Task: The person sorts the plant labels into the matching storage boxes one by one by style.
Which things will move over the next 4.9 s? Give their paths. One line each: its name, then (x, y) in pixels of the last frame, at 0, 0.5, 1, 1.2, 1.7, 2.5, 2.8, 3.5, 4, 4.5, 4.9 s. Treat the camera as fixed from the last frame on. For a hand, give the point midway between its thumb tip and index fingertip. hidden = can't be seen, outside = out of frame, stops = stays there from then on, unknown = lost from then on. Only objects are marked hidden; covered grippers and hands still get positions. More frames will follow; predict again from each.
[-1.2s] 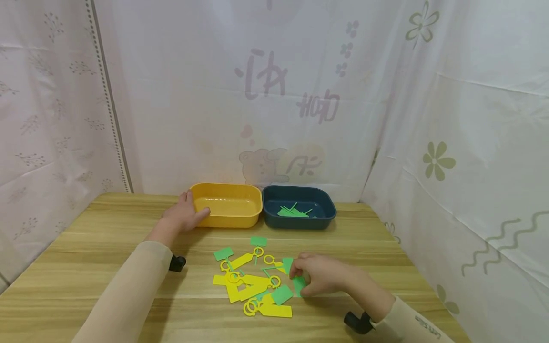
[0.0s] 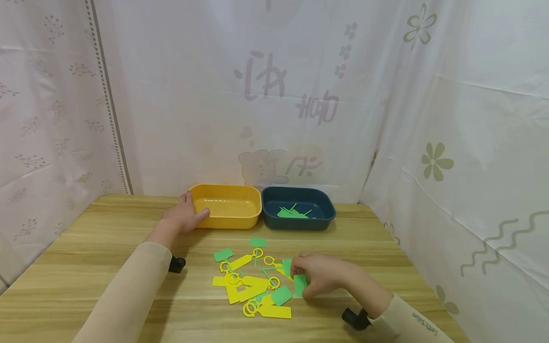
green T-shaped plant label: (300, 285) (302, 284) (298, 258) (295, 245) (292, 211) (303, 189) (305, 193) (315, 216) stops
right hand: (310, 287) (313, 278) (309, 252) (307, 241) (305, 208) (318, 190) (321, 193) (323, 197) (310, 204) (292, 223) (287, 256)

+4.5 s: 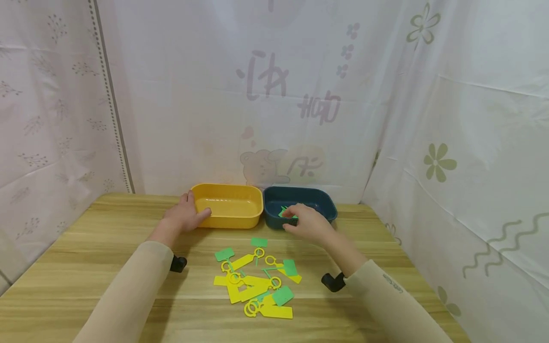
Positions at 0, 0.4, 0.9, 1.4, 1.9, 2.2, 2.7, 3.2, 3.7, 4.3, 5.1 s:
green T-shaped plant label: (283, 295) (283, 295) (281, 296) (281, 295) (277, 290) (285, 273) (289, 252) (291, 232) (300, 206) (306, 195) hidden
right hand: (293, 223) (288, 256) (294, 291) (290, 298) (289, 290) (292, 275) (297, 254) (303, 235) (310, 208) (316, 198) (316, 204)

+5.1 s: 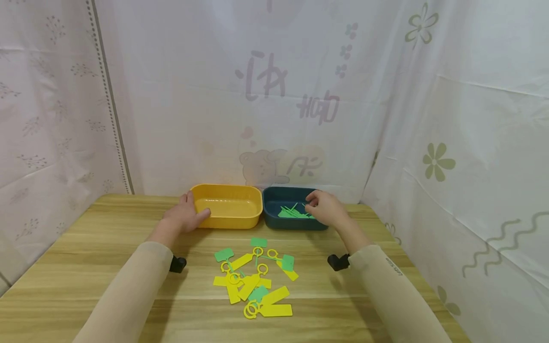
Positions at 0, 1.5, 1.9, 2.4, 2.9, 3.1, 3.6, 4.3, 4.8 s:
green T-shaped plant label: (288, 262) (287, 262) (286, 263) (287, 259) (288, 243) (290, 233) (292, 207) (306, 197) hidden
right hand: (315, 204) (295, 264) (296, 266) (299, 262) (300, 240) (303, 232) (306, 205) (319, 192) (318, 193)

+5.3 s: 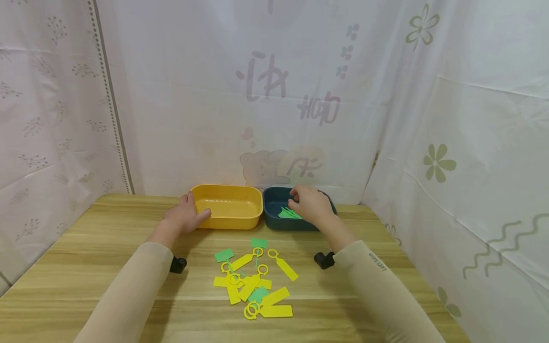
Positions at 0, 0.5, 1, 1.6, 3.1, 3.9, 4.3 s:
green T-shaped plant label: (224, 255) (224, 255) (224, 255) (219, 256) (227, 241) (266, 200) (280, 202)
right hand: (299, 200) (266, 218) (244, 243) (232, 261) (243, 241) (283, 203) (293, 195)

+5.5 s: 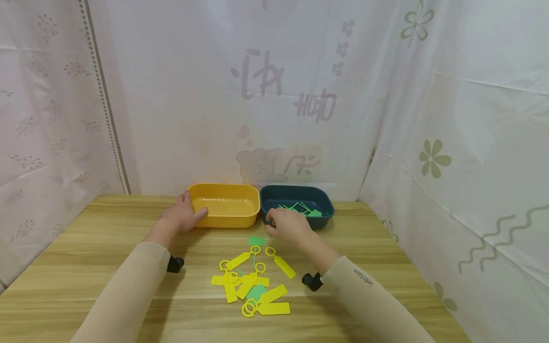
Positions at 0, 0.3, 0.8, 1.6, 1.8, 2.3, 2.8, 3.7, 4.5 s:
green T-shaped plant label: (256, 293) (256, 293) (256, 292) (267, 278) (267, 275) (267, 277) (264, 276) (267, 256) (273, 222)
right hand: (277, 226) (265, 260) (264, 273) (272, 264) (275, 276) (275, 281) (274, 276) (277, 251) (284, 218)

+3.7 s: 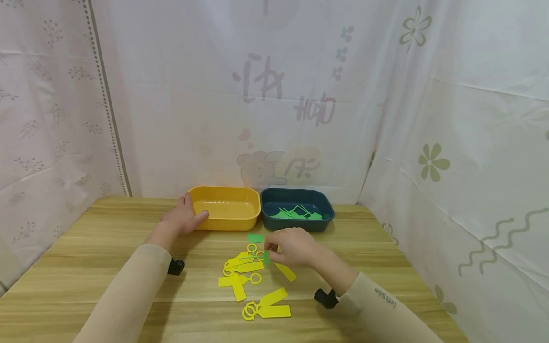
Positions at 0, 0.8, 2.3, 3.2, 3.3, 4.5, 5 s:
green T-shaped plant label: (267, 258) (273, 225) hidden hidden hidden hidden hidden
green T-shaped plant label: (255, 239) (255, 239) (255, 239) (255, 239) (255, 239) (263, 242) (264, 247)
right hand: (277, 254) (284, 220) (320, 201) (286, 213) (282, 216) (272, 246) (275, 252)

